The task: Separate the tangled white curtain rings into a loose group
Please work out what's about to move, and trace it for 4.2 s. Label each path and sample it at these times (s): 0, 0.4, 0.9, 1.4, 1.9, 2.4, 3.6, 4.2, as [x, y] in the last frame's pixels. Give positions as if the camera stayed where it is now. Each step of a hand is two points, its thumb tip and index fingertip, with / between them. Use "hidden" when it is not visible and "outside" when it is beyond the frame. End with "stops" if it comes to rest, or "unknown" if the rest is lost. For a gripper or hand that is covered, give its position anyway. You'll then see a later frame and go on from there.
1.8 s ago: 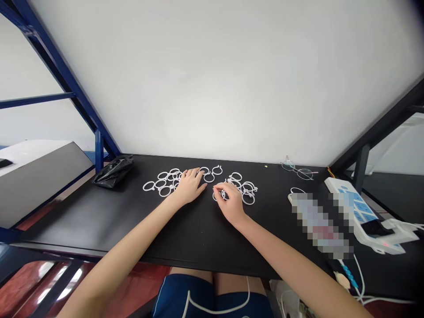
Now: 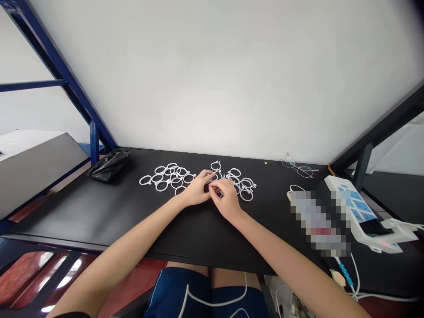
white plastic curtain ring: [213, 176] [214, 171] [214, 179] [213, 180] [213, 183] [208, 183] stops
left hand: [216, 190]/[220, 178] [211, 187]/[217, 170] [219, 187]/[218, 175] [215, 183]/[219, 180] [215, 185]/[218, 185] [215, 188]/[214, 179] [214, 184]/[209, 179] [211, 185]/[210, 178]
right hand: [212, 187]/[210, 190] [212, 186]/[209, 190] [223, 180]/[221, 171] [217, 182]/[215, 174] [217, 181]/[215, 180] [213, 185]/[210, 185] [213, 184]/[211, 182] [213, 183]/[210, 180]

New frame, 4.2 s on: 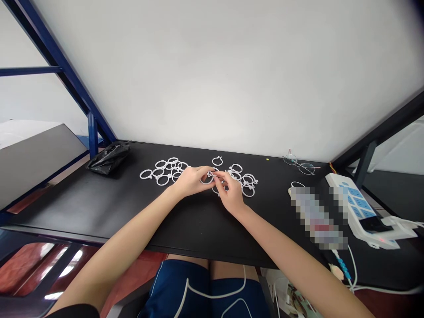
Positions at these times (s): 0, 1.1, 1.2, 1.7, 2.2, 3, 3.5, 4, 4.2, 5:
white plastic curtain ring: [208, 178] [208, 181] [208, 181] [209, 183] [209, 183] [200, 166] [197, 166] hidden hidden hidden
left hand: [214, 180]/[213, 173] [219, 192]/[214, 188] [220, 193]/[215, 189] [219, 194]/[216, 192] [219, 193]/[217, 193] [206, 161]/[204, 171] [206, 158]/[206, 169] [198, 161]/[192, 169] [197, 164]/[192, 170] [205, 172]/[205, 170]
right hand: [216, 178]/[213, 175] [216, 180]/[219, 190] [217, 180]/[220, 190] [216, 181]/[221, 192] [216, 182]/[222, 193] [210, 184]/[208, 181] [206, 189]/[204, 185] [206, 191]/[202, 187] [207, 189]/[202, 186] [215, 179]/[209, 180]

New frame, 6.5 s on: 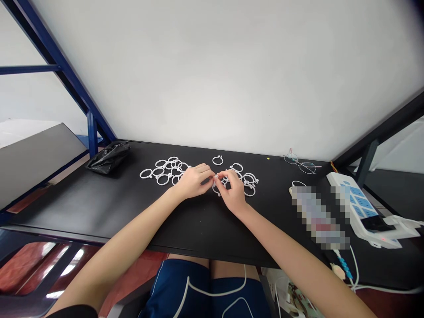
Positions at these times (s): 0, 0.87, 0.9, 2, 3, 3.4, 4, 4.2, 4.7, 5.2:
white plastic curtain ring: [216, 178] [215, 179] [215, 179] [210, 174] [213, 178] [212, 178] [184, 163] hidden hidden hidden
left hand: [213, 177]/[213, 180] [219, 185]/[224, 175] [219, 185]/[223, 176] [216, 168]/[214, 177] [216, 172]/[217, 179] [215, 172]/[216, 179] [192, 161]/[185, 162] [183, 164]/[177, 163] [204, 166]/[202, 164] [218, 167]/[221, 170]
right hand: [218, 177]/[217, 180] [220, 178]/[220, 180] [220, 178]/[220, 180] [219, 179]/[219, 188] [223, 180]/[223, 190] [222, 180]/[222, 190] [223, 178]/[222, 187] [220, 179]/[219, 185] stops

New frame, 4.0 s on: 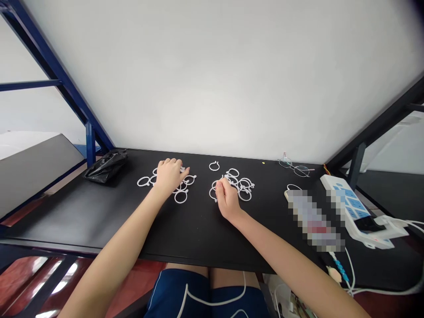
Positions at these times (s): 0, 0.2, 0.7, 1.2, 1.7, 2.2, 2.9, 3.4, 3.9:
white plastic curtain ring: [214, 166] [214, 166] [214, 166] [217, 170] [216, 174] [214, 177] [214, 171] [214, 183] [219, 186]
left hand: [188, 168]/[182, 169] [180, 170]/[173, 170] [200, 173]/[198, 170] [214, 173]/[217, 176] [214, 175]/[217, 173] [216, 185]/[222, 178] [208, 181]/[217, 181] [205, 183]/[205, 191] [211, 190]/[212, 199]
right hand: [218, 183]/[218, 192] [215, 185]/[214, 191] [216, 185]/[215, 191] [216, 186]/[215, 192] [215, 186]/[214, 191] [214, 186]/[213, 191] [218, 180]/[217, 181] [224, 176]/[222, 183] [227, 176]/[227, 190]

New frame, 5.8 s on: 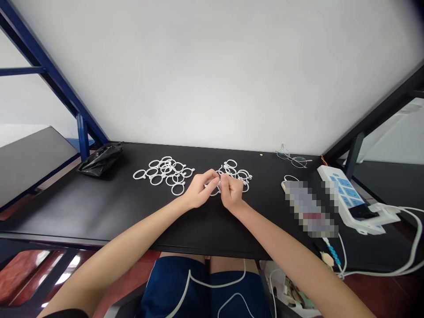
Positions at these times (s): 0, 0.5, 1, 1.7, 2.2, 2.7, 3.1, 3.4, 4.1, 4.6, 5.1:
white plastic curtain ring: [216, 178] [212, 176] [213, 176] [213, 176] [213, 177] [212, 177] [207, 174] [197, 167] hidden hidden hidden
left hand: [218, 179]/[218, 184] [214, 175]/[215, 179] [214, 172]/[215, 180] [214, 172]/[214, 181] [215, 173]/[215, 181] [217, 173]/[215, 182] [218, 172]/[213, 174] [208, 166]/[199, 164] [197, 171]/[190, 169] [201, 174]/[205, 173] [207, 179]/[209, 180]
right hand: [222, 177]/[222, 191] [219, 175]/[222, 188] [220, 173]/[222, 186] [219, 173]/[222, 187] [219, 173]/[220, 186] [219, 173]/[222, 187] [220, 171]/[218, 182] [219, 174]/[211, 168] [214, 178]/[209, 182] stops

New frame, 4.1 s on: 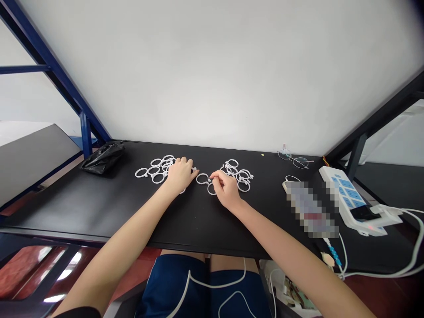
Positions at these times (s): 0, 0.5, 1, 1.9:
left hand: [199, 170]/[191, 168] [203, 174]/[206, 172] [208, 179]/[210, 180] [204, 171]/[208, 172]
right hand: [215, 178]/[210, 182] [218, 175]/[213, 177] [218, 176]/[213, 179] [256, 159]/[258, 154]

